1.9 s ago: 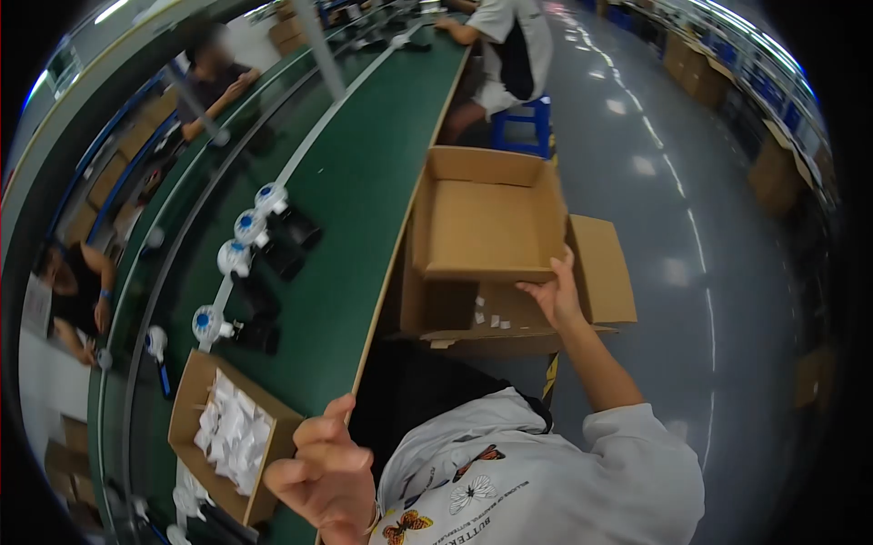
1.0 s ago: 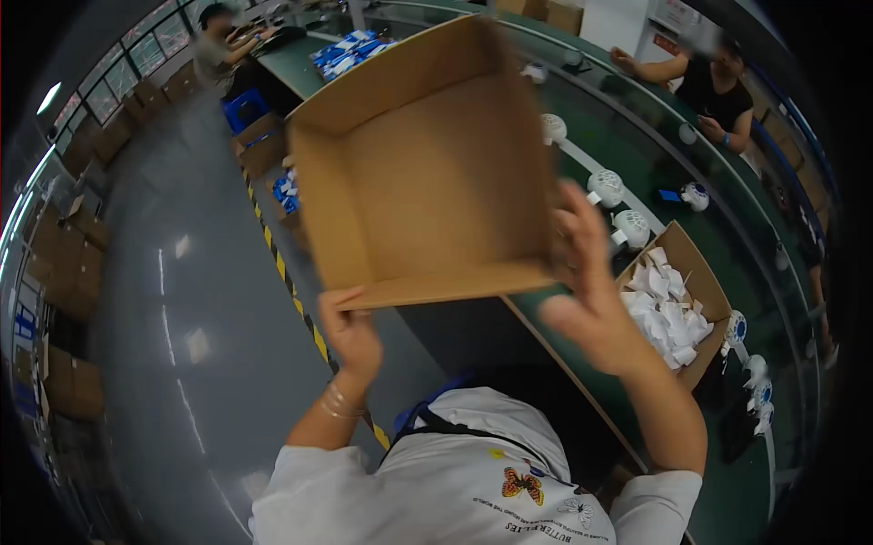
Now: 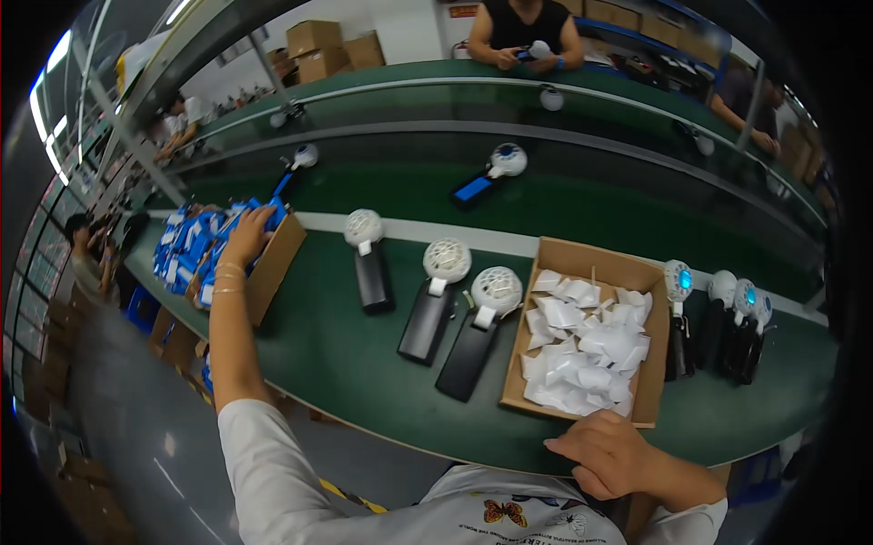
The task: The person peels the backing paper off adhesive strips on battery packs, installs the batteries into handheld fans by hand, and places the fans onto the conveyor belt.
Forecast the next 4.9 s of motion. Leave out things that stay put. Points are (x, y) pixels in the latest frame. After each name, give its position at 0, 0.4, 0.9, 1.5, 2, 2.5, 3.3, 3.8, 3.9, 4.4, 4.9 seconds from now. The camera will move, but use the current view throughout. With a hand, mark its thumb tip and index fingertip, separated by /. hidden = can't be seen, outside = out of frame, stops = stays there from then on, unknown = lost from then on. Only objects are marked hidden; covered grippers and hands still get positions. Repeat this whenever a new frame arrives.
cardboard box of blue batteries: (255, 262) (251, 259) (266, 264) (332, 284) stops
white and black handheld fan: (678, 313) (678, 313) (678, 313) (678, 313) (678, 313) (678, 313) (686, 315) (694, 223) (677, 238) (605, 271) (594, 277)
blue battery pack: hidden hidden hidden hidden (597, 344) (584, 303) (769, 249) (718, 357) (672, 396) (591, 400) (583, 355)
left hand: (267, 236)/(270, 208) (282, 250)/(270, 245) (315, 246)/(299, 252) (346, 250)/(344, 228) (628, 284)/(641, 312) (612, 251)/(629, 290) (701, 298)/(685, 253) (716, 200)/(694, 144) (701, 216)/(672, 148) (633, 220)/(617, 194) (613, 202)/(609, 195)
right hand: (572, 467)/(554, 443) (610, 454)/(605, 431) (614, 458)/(604, 456) (613, 451)/(605, 449) (641, 338)/(652, 323) (625, 365)/(628, 361) (810, 268)/(807, 235) (785, 330)/(765, 299) (727, 383)/(715, 354) (626, 389)/(612, 360) (621, 349)/(615, 309)

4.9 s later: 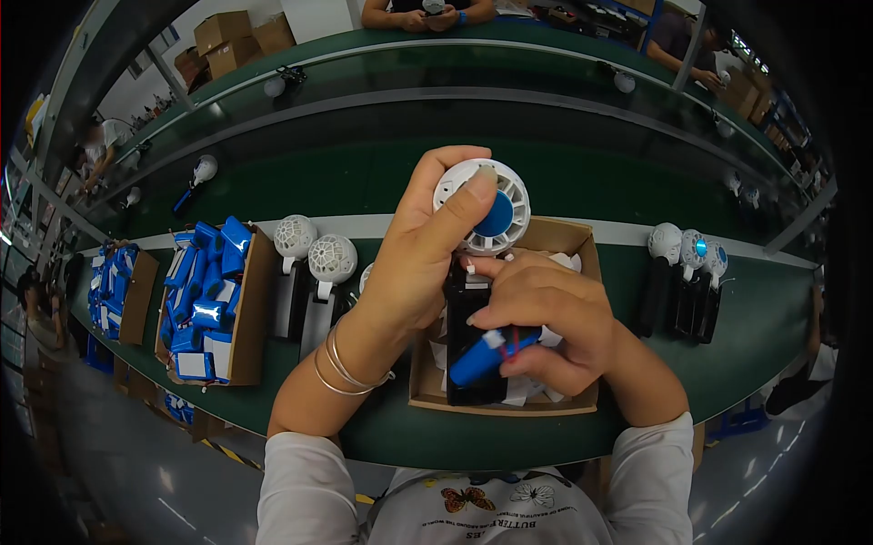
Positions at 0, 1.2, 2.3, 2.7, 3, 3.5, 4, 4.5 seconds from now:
white and black handheld fan: (479, 268) (479, 211) (489, 131) stops
blue battery pack: (488, 356) (479, 324) (496, 151) stops
blue battery pack: hidden hidden (271, 215) (521, 309) (446, 238) (489, 251) (587, 201) (802, 201)
left hand: (481, 170)/(488, 157) (473, 197)/(425, 133) (295, 231)/(310, 205) (517, 267)/(547, 308) (423, 191)/(485, 218) (483, 199)/(519, 225) (624, 213)/(605, 181) (673, 295)/(653, 288)
right hand: (509, 377)/(493, 326) (461, 323)/(474, 203) (521, 285)/(532, 252) (540, 290)/(557, 276) (508, 359)/(499, 346) (522, 340)/(527, 308) (630, 304)/(631, 270) (814, 223)/(809, 191)

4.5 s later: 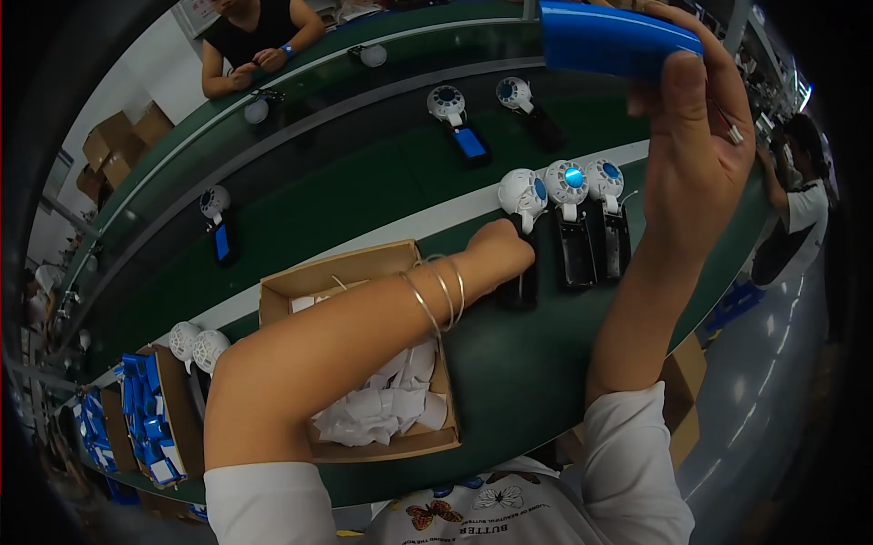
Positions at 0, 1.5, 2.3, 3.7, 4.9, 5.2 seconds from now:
white and black handheld fan: (521, 229) (274, 184) (158, 273) stops
white and black handheld fan: (527, 109) (527, 109) (527, 109) (527, 109) (268, 210) (246, 229)
blue battery pack: (621, 44) (304, 205) (158, 292) stops
blue battery pack: hidden hidden (127, 371) (297, 296) (302, 246) (275, 290)
left hand: (533, 259)/(511, 257) (138, 357)/(136, 350) (123, 369)/(119, 377) (277, 304)/(296, 265) (211, 223)/(276, 212) (188, 272)/(253, 219)
right hand: (685, 75)/(655, 23) (282, 206)/(271, 174) (290, 351)/(269, 335) (357, 359)/(349, 338) (314, 252)/(327, 221) (283, 301)/(279, 273)

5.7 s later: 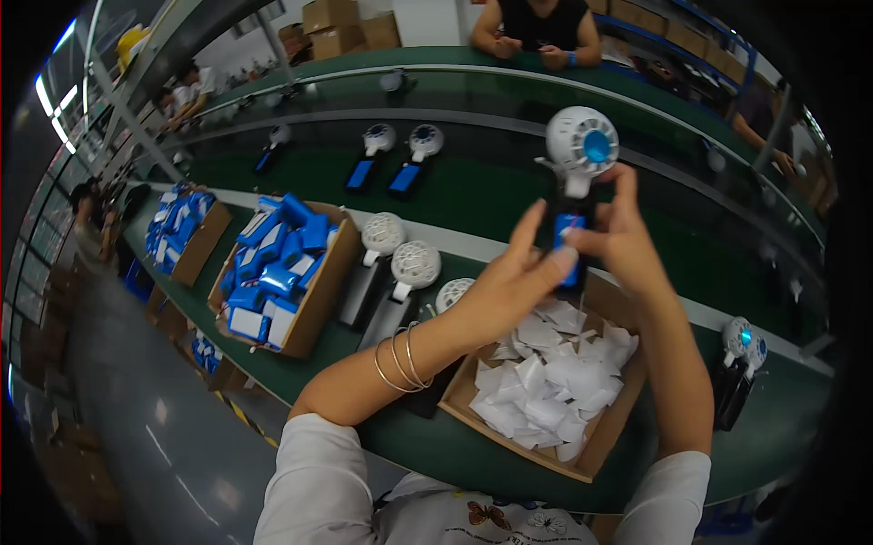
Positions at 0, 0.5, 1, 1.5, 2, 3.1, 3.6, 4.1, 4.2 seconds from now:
white and black handheld fan: (576, 193) (631, 212) (607, 200) stops
white and black handheld fan: (765, 257) (765, 257) (765, 257) (765, 257) (765, 257) (725, 231) (754, 241) (737, 244) (746, 250)
blue battery pack: (567, 245) (625, 241) (601, 219) stops
blue battery pack: hidden (300, 211) (555, 313) (607, 347) (618, 357) hidden (768, 308) (715, 300) (727, 303)
left hand: (562, 252)/(546, 222) (296, 218)/(294, 196) (522, 330)/(529, 346) (620, 330)/(628, 309) (634, 350)/(639, 318) (737, 261)/(710, 243) (753, 263)/(734, 250) (718, 274)/(705, 233) (748, 297)/(721, 234)
right hand: (568, 237)/(595, 176) (624, 226)/(634, 197) (596, 306)/(576, 281) (631, 338)/(649, 317) (640, 338)/(653, 328) unknown

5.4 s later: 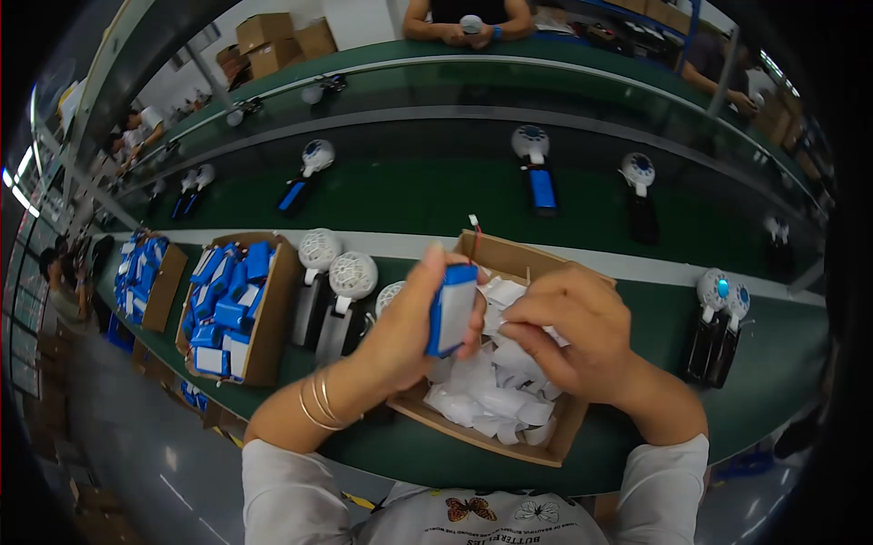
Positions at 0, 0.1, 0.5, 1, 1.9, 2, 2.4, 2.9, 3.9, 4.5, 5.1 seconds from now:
blue battery pack: (453, 309) (542, 325) (572, 323) (628, 296) (776, 270) (739, 289) (719, 288) (711, 286) (710, 238) (709, 234) (716, 232)
left hand: (428, 239)/(476, 286) (502, 266)/(545, 311) (555, 284)/(568, 335) (607, 335)/(593, 285) (675, 214)/(697, 271) (668, 259)/(694, 300) (655, 263)/(671, 267) (655, 266)/(674, 286) (680, 245)/(662, 224) (688, 241)/(668, 222) (690, 238)/(674, 223)
right hand: (510, 320)/(516, 307) (542, 322)/(545, 314) (567, 331)/(570, 321) (607, 318)/(610, 283) (718, 279)/(714, 244) (704, 295)/(700, 263) (678, 299)/(693, 288) (683, 299)/(695, 289) (664, 313)/(662, 304) (670, 315)/(668, 283) (673, 301)/(672, 298)

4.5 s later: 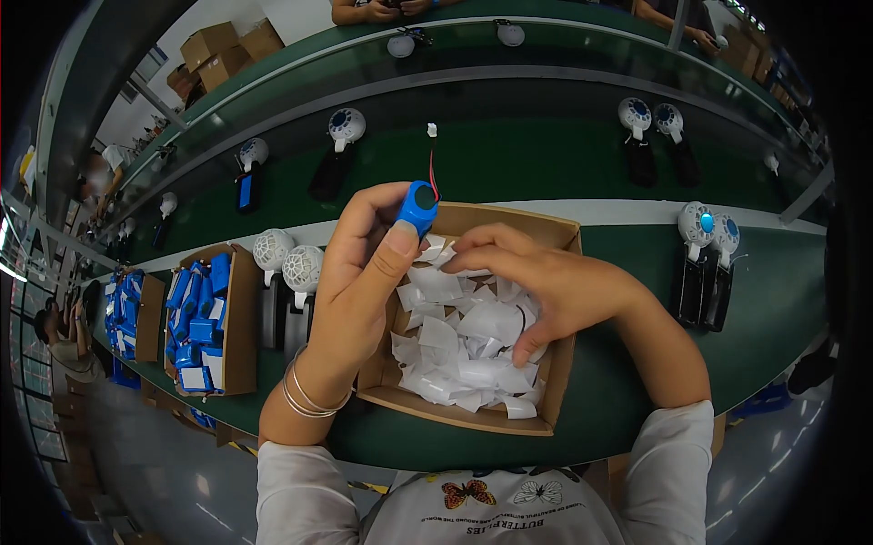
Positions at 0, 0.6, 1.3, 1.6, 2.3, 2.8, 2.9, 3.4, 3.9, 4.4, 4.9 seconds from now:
white and black handheld fan: (338, 150) (338, 150) (338, 150) (362, 134) (427, 96) (536, 162) (547, 154) (615, 105) (661, 126) stops
blue battery pack: (416, 213) (452, 200) (562, 236) (633, 166) (693, 184) (573, 251) (573, 240) (625, 140) (677, 149) stops
blue battery pack: hidden hidden hidden hidden hidden hidden hidden hidden hidden (605, 280) (633, 274)
left hand: (407, 228)/(416, 194) (435, 217)/(444, 189) (541, 273)/(542, 205) (362, 136)/(335, 112) (372, 83)/(411, 100) (390, 196)/(470, 133) (409, 200)/(475, 129) (354, 205)/(341, 183) (229, 252)/(217, 254) (590, 212)/(622, 249) (633, 216)/(638, 254)
right hand: (494, 324)/(472, 279) (511, 299)/(502, 296) (551, 263)/(534, 231) (628, 197)/(613, 160) (638, 215)/(638, 140) (528, 250)/(546, 221) (520, 252)/(530, 200) (614, 124)/(619, 87) (613, 125)/(613, 106) (611, 273)/(621, 260) (634, 265)/(649, 245)

